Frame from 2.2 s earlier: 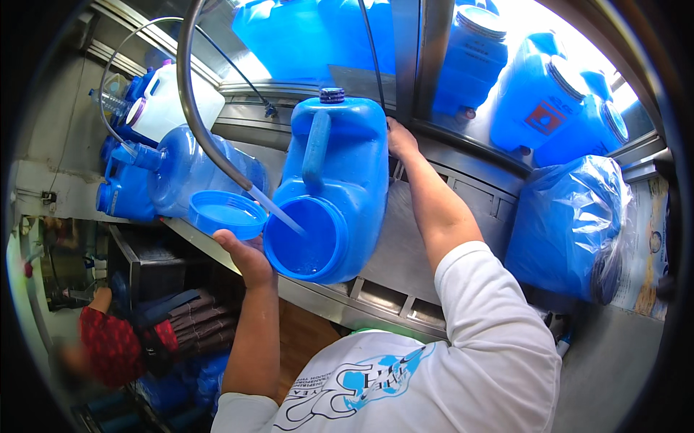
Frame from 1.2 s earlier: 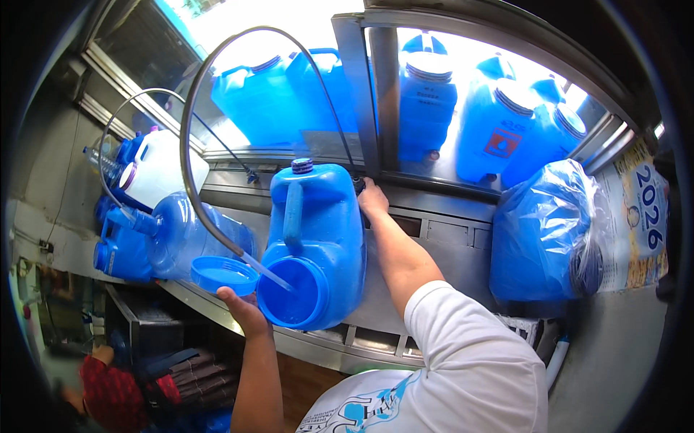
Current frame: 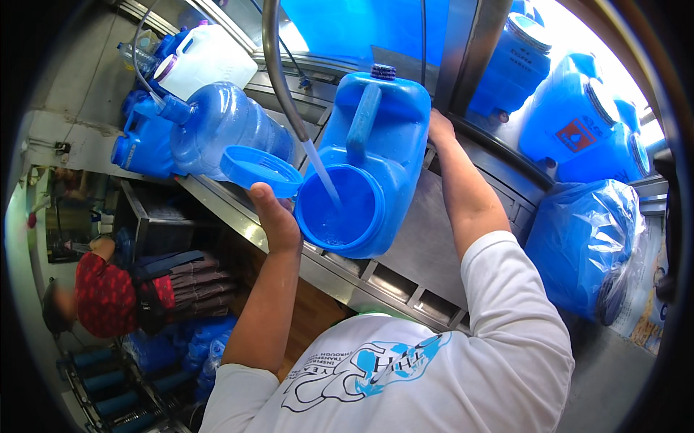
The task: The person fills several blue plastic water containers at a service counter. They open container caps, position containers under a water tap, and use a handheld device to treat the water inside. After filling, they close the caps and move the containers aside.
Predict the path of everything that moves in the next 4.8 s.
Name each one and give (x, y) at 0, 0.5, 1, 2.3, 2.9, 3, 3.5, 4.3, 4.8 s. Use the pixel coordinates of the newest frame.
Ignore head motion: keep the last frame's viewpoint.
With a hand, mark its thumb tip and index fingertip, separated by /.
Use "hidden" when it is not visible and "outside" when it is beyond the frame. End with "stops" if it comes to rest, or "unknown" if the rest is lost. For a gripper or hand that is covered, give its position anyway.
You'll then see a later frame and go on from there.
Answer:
right hand: (414, 116)/(420, 110) (427, 118)/(432, 112) (428, 121)/(435, 113) (439, 125)/(438, 114) (442, 130)/(440, 117) (443, 132)/(441, 117) (444, 135)/(443, 119) unknown

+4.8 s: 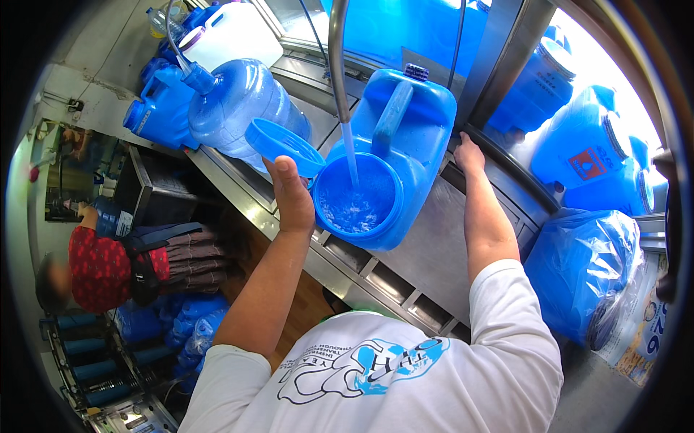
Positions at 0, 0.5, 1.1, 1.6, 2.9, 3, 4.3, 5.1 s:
round blue screw lid: (285, 147) (284, 148) (282, 149) (283, 150) (300, 202) (305, 201) (371, 183) (373, 182)
left hand: (273, 166)/(277, 134) (272, 165)/(277, 135) (268, 165)/(276, 135) (267, 166)/(276, 137) (296, 258)/(285, 166) (305, 261)/(290, 164) (354, 205)/(347, 134) (311, 217)/(341, 179)
right hand: (461, 147)/(462, 133) (455, 137)/(459, 126) (459, 145)/(462, 133) (459, 146)/(463, 135) (458, 159)/(463, 143) (459, 161)/(464, 146) (431, 296)/(433, 284) (410, 239)/(417, 237)

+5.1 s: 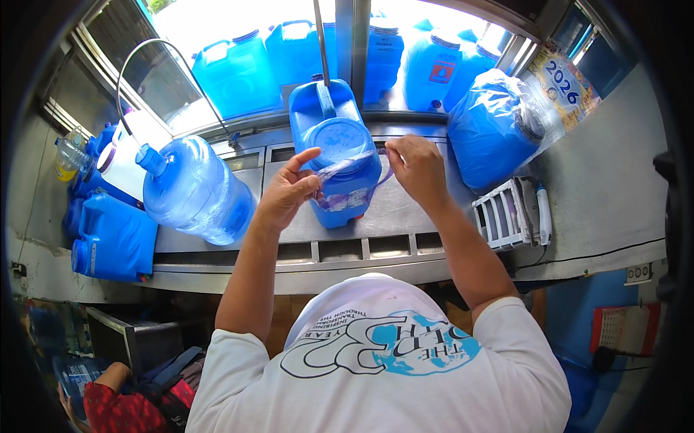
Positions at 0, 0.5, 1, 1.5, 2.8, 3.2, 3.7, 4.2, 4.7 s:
purple printed plastic shrink seal band: (349, 176) (340, 149) (347, 153) (342, 149) (338, 153) (337, 151) (342, 148) (337, 149) (337, 150)
white heat gun with blue nozzle: (544, 214) (544, 214) (545, 205) (541, 218) (442, 166) (439, 158) (443, 158) (444, 157) (441, 165)
left hand: (322, 181)/(321, 153) (314, 131)/(306, 137) (367, 149)/(350, 110) (376, 163)/(359, 118) (353, 177)/(348, 120) (353, 175)/(348, 120) (354, 171)/(341, 98) (352, 180)/(289, 131) (351, 178)/(290, 135)
right hand: (388, 151)/(390, 148) (365, 120)/(366, 115) (543, 206)/(557, 196) (536, 232)/(546, 227) (465, 191)/(440, 169) (461, 178)/(437, 158) (468, 182)/(442, 158) (474, 179)/(452, 154) (476, 191)/(452, 162)

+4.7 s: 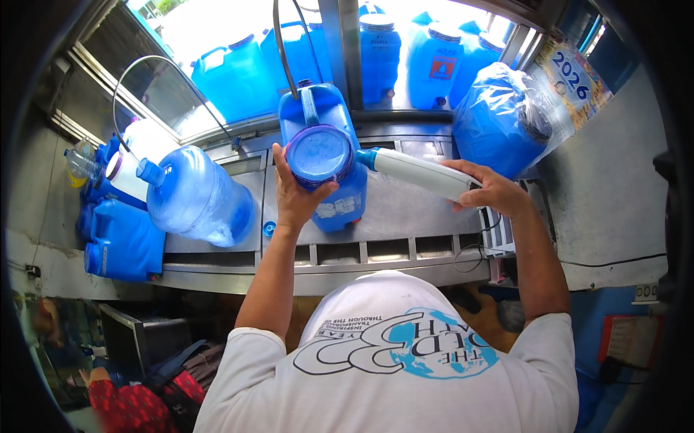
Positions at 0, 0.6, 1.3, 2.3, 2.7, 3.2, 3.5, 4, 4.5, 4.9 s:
white heat gun with blue nozzle: (419, 174) (407, 186) (359, 164) (336, 129) (350, 149) (415, 162) (390, 130) (323, 141) (379, 182) (402, 213)
left hand: (336, 187)/(272, 147) (339, 184)/(272, 146) (347, 187)/(273, 146) (351, 188)/(276, 148) (349, 191)/(279, 146) (344, 191)/(284, 133) (345, 190)/(284, 133) (346, 190)/(280, 133) (336, 191)/(291, 129) (278, 159)/(279, 136)
right hand: (462, 201)/(440, 168) (454, 216)/(430, 172) (406, 190)/(382, 145) (376, 138)/(354, 105) (398, 165)/(371, 122) (465, 193)/(444, 147) (434, 153)/(418, 114) (356, 158)/(344, 118) (427, 219)/(411, 160) (436, 249)/(431, 211)

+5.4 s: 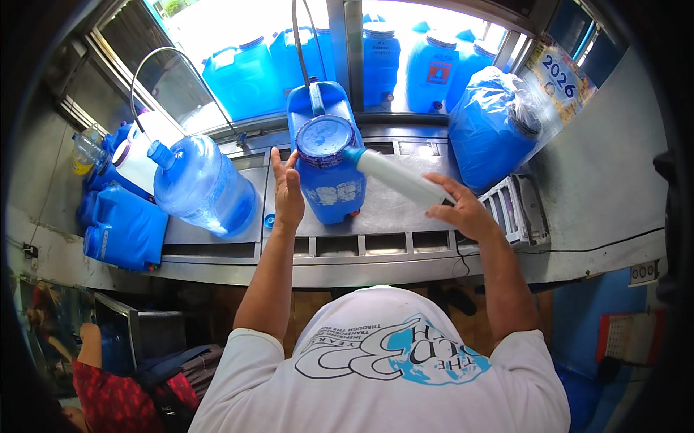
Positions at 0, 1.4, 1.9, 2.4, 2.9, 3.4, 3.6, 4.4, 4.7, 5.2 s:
white heat gun with blue nozzle: (399, 179) (402, 198) (379, 215) (380, 210) (383, 207) (396, 196) (400, 184) (379, 207) (378, 207) (379, 199)
left hand: (289, 170)/(278, 149) (284, 149)/(285, 129) (293, 143)/(292, 124) (300, 145)/(291, 121) (284, 138)/(285, 119) (286, 139)/(288, 119) (289, 138)/(292, 118) (283, 149)/(283, 124) (285, 174)/(286, 141) (279, 172)/(284, 139)
right hand: (431, 212)/(423, 180) (419, 243)/(422, 210) (404, 256)/(404, 223) (408, 255)/(409, 219) (410, 252)/(413, 215) (415, 243)/(419, 207) (421, 230)/(427, 196) (401, 255)/(407, 214) (401, 256)/(408, 216) (404, 248)/(411, 201)

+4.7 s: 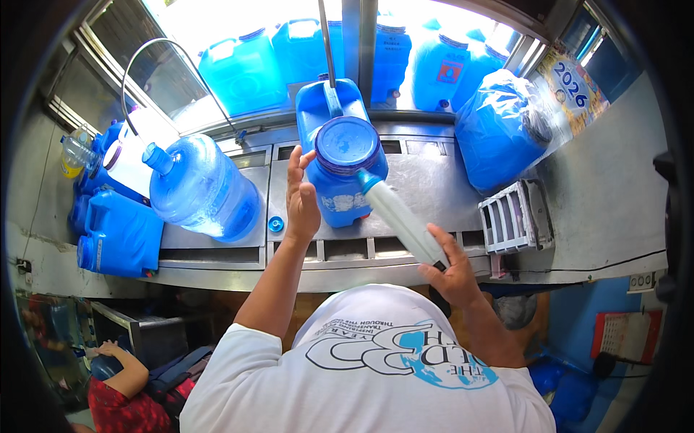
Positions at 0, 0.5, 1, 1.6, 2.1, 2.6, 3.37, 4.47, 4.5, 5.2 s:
white heat gun with blue nozzle: (402, 220) (404, 214) (432, 197) (381, 223) (517, 191) (544, 210) hidden (541, 200) stops
left hand: (305, 186)/(299, 145) (299, 184)/(298, 143) (319, 135)/(320, 109) (302, 161)/(304, 132) (342, 180)/(314, 126) (305, 154)/(294, 131) (277, 139)/(253, 135) (350, 198)/(329, 130) (350, 197)/(327, 130) (343, 186)/(301, 136)
right hand: (424, 268)/(430, 227) (432, 263)/(438, 215) (447, 241)/(455, 204) (412, 271)/(415, 227) (527, 216)/(524, 202) (551, 224)/(545, 219) (508, 217)/(512, 204) (368, 144)/(367, 127) (366, 142)/(364, 124) (356, 139)/(351, 126)

